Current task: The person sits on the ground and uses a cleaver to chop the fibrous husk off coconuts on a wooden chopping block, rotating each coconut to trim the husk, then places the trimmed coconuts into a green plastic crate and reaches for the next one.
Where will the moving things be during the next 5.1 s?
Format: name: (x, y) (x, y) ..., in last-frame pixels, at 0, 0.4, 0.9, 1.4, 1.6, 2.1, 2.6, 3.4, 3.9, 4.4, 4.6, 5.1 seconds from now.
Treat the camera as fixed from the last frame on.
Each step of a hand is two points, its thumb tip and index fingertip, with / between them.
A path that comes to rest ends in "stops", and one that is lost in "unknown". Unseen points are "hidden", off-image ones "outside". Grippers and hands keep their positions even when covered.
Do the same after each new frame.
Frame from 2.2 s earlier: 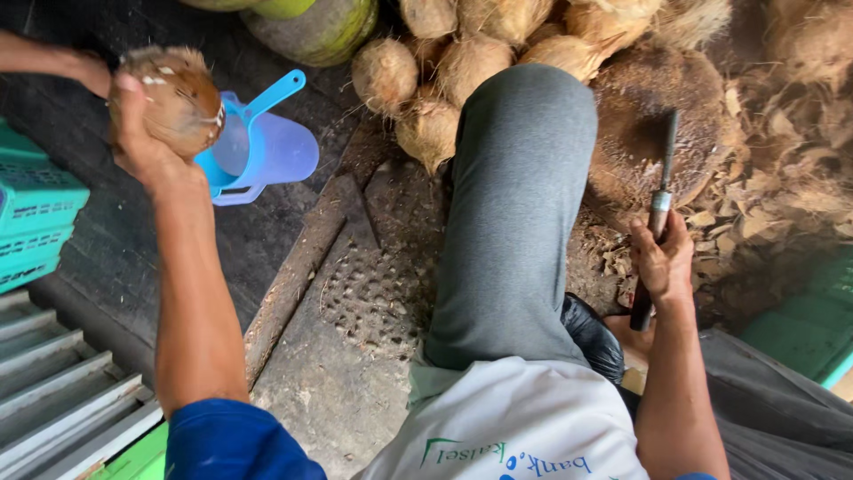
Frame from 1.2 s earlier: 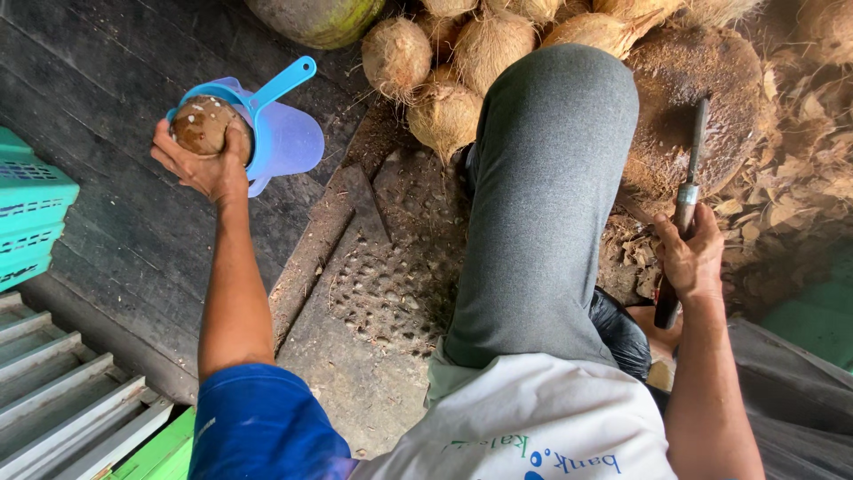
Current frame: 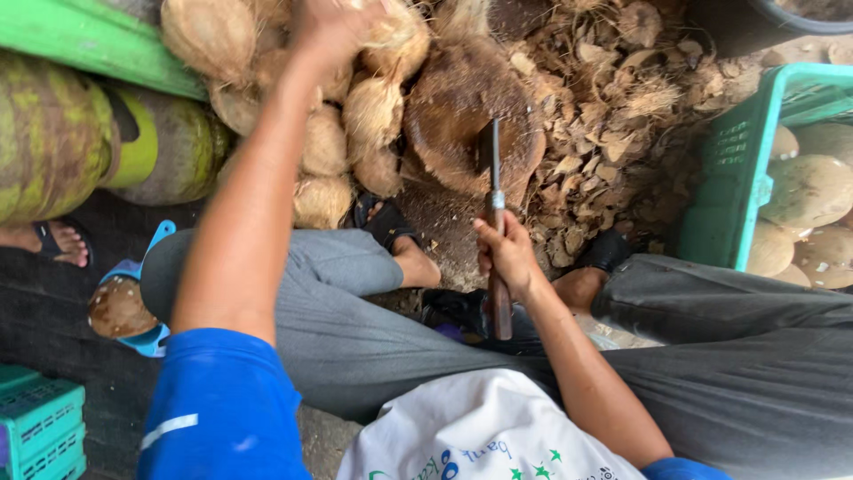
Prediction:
cleaver with wooden handle: (496, 207) (499, 211) (496, 218) (500, 217) (500, 214) (520, 199) (524, 181) (426, 177) (473, 193) (492, 184) (577, 185) (594, 184)
fibrous husked coconut: (461, 16) (461, 16) (464, 3) (531, 1) (565, 0) (426, 48) (413, 101) (312, 11) (298, 9) (284, 6) (361, 6) (479, 116)
right hand: (476, 223)/(481, 224) (477, 221)/(478, 218) (476, 226)/(472, 227) (481, 224)/(477, 226) (481, 224)/(483, 231) (499, 217)/(500, 219) (509, 197)/(515, 195) (408, 200)/(428, 184) (450, 210)/(473, 195) (474, 217)/(482, 198) (548, 206)/(557, 196) (562, 205)/(574, 196)

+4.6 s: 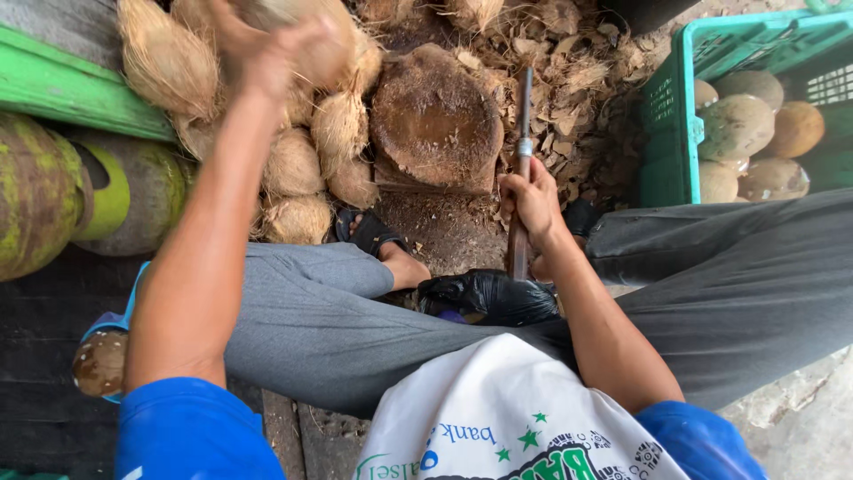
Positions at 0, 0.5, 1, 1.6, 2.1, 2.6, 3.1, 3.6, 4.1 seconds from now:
cleaver with wooden handle: (524, 153) (538, 150) (520, 150) (551, 121) (602, 89) (580, 105) (505, 153) (491, 154) (520, 134)
fibrous husked coconut: (304, 33) (437, 123) (445, 120) (453, 118) (451, 118) (447, 125) (443, 130) (442, 126) (437, 112)
left hand: (315, 30)/outside (447, 165)/(444, 92) (448, 83)/(432, 82) (438, 74)/(435, 84) (436, 84)/(430, 87) (436, 108)/(428, 94) (441, 119)/(431, 97) (443, 116)/(433, 94) (414, 63)/(419, 94)
right hand: (504, 178)/(509, 168) (515, 173)/(524, 164) (509, 164)/(515, 166) (527, 145)/(536, 145) (548, 127)/(551, 134) (530, 132)/(528, 148) (498, 149)/(499, 163) (476, 180)/(482, 191) (495, 153)/(494, 166)

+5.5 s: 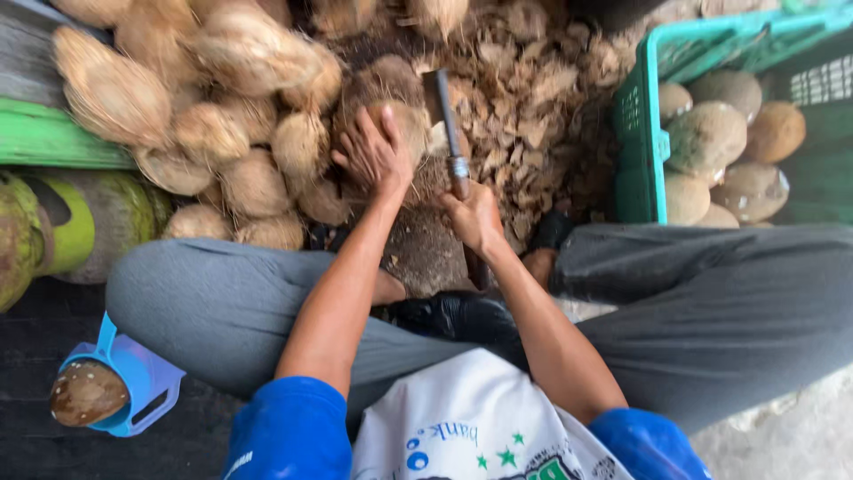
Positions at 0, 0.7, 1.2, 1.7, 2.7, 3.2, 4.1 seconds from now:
cleaver with wooden handle: (457, 168) (487, 149) (464, 148) (467, 145) (497, 115) (488, 114) (488, 114)
fibrous husked coconut: (395, 135) (391, 128) (364, 143) (372, 140) (374, 144) (373, 154) (366, 152)
tuft of coconut husk: hidden (416, 123) (416, 123) (416, 123) (416, 123) (422, 126) (504, 156)
left hand: (388, 100)/(362, 99) (375, 86)/(371, 103) (350, 107)/(349, 122) (352, 97)/(357, 132) (366, 111)/(363, 118) (378, 137)/(371, 112) (384, 140)/(346, 109)
right hand: (443, 185)/(448, 196) (450, 159)/(453, 179) (443, 170)/(450, 180) (441, 167)/(454, 185) (484, 137)/(499, 145) (398, 135)/(408, 106) (494, 150)/(495, 151)

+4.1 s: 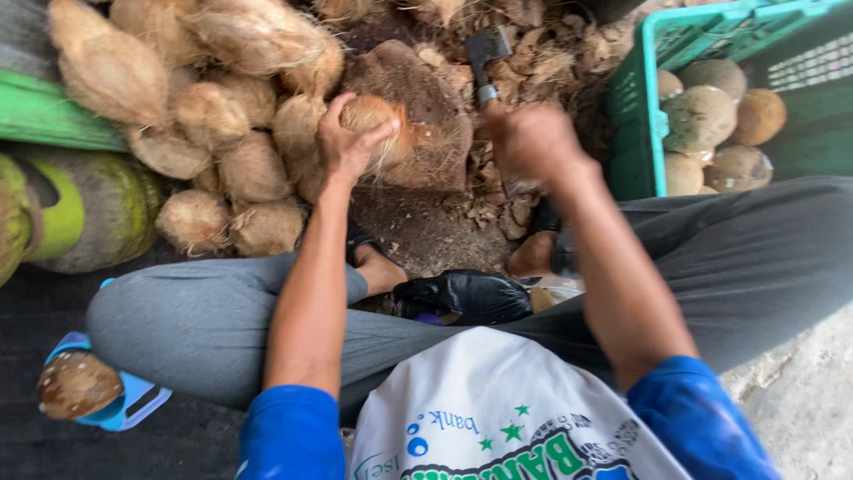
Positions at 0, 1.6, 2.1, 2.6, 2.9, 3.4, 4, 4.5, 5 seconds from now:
cleaver with wooden handle: (488, 96) (488, 96) (488, 96) (488, 96) (488, 96) (491, 102) (566, 16) (464, 150) (461, 142)
fibrous husked coconut: (373, 132) (404, 114) (403, 114) (406, 124) (406, 126) (398, 131) (402, 109) stops
tuft of coconut husk: (513, 133) outside outside outside outside hidden hidden hidden hidden
left hand: (393, 119)/(352, 90) (413, 115)/(389, 84) (413, 115)/(388, 83) (410, 126)/(386, 96) (409, 126)/(386, 94) (404, 116)/(375, 93) (409, 79)/(380, 59) (369, 55)/(387, 86) (375, 54)/(390, 80)
right hand: (501, 130)/(501, 131) outside unknown

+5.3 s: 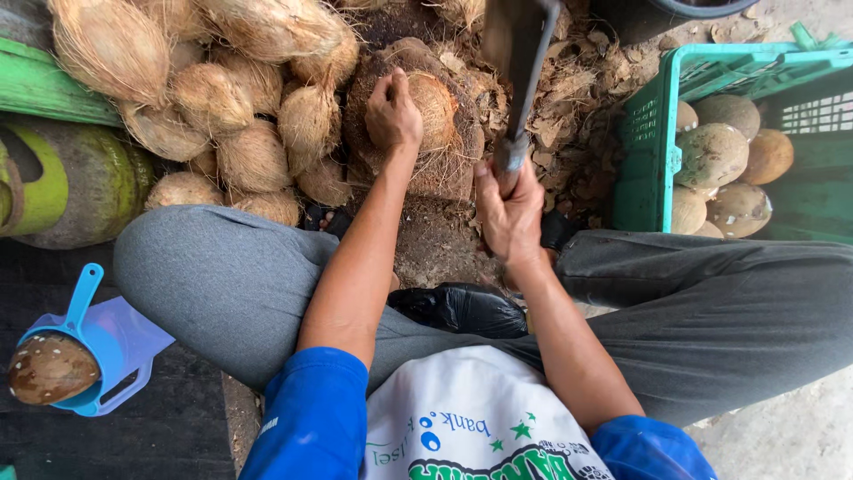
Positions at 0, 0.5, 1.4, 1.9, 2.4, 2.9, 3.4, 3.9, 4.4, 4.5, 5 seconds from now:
cleaver with wooden handle: (510, 151) (473, 159) (485, 155) (504, 143) (486, 154) (483, 152) (485, 155) (483, 157) (501, 144) (503, 149) (486, 148)
left hand: (393, 58)/(407, 87) (397, 60)/(407, 84) (400, 60)/(409, 85) (402, 59)/(408, 78) (401, 59)/(408, 85) (401, 63)/(410, 72) (398, 53)/(406, 85) (400, 55)/(408, 84) (412, 62)/(416, 80) stops
right hand: (477, 172)/(480, 172) (458, 174)/(470, 181) (463, 169)/(473, 176) (484, 159)/(492, 180) (460, 169)/(473, 185) (462, 168)/(476, 191) (464, 169)/(479, 195) (465, 171)/(476, 194) (471, 162)/(481, 189) stops

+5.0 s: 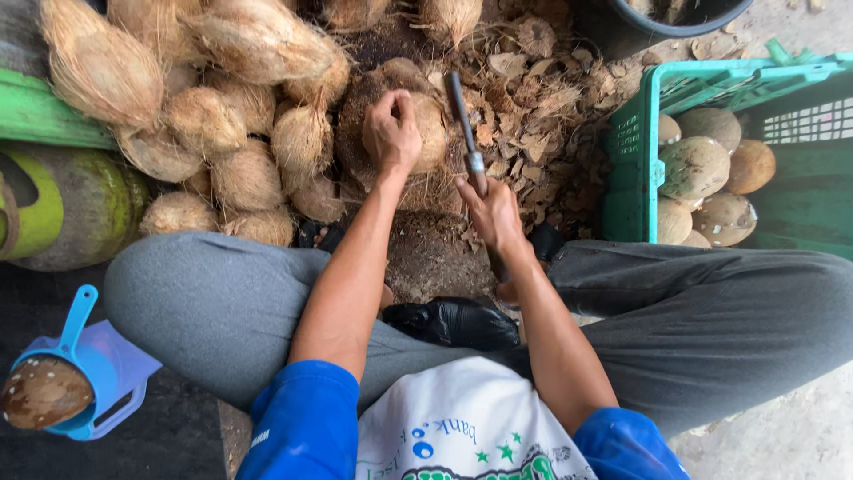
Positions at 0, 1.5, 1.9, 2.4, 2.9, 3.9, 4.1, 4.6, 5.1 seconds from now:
fibrous husked coconut: (414, 132) (405, 130) (405, 131) (404, 138) (408, 141) (401, 149) (402, 144) (387, 145) (402, 143)
left hand: (404, 86)/(406, 96) (386, 82)/(397, 96) (389, 86)/(398, 98) (398, 89)/(399, 105) (406, 99)/(393, 102) (388, 114)/(387, 109) (385, 112)/(386, 108) (364, 107)/(371, 116) (408, 122)/(380, 102)
right hand: (460, 176)/(472, 200) (452, 177)/(465, 203) (441, 180)/(454, 205) (443, 176)/(458, 201) (441, 181)/(458, 207) (446, 187)/(459, 208) stops

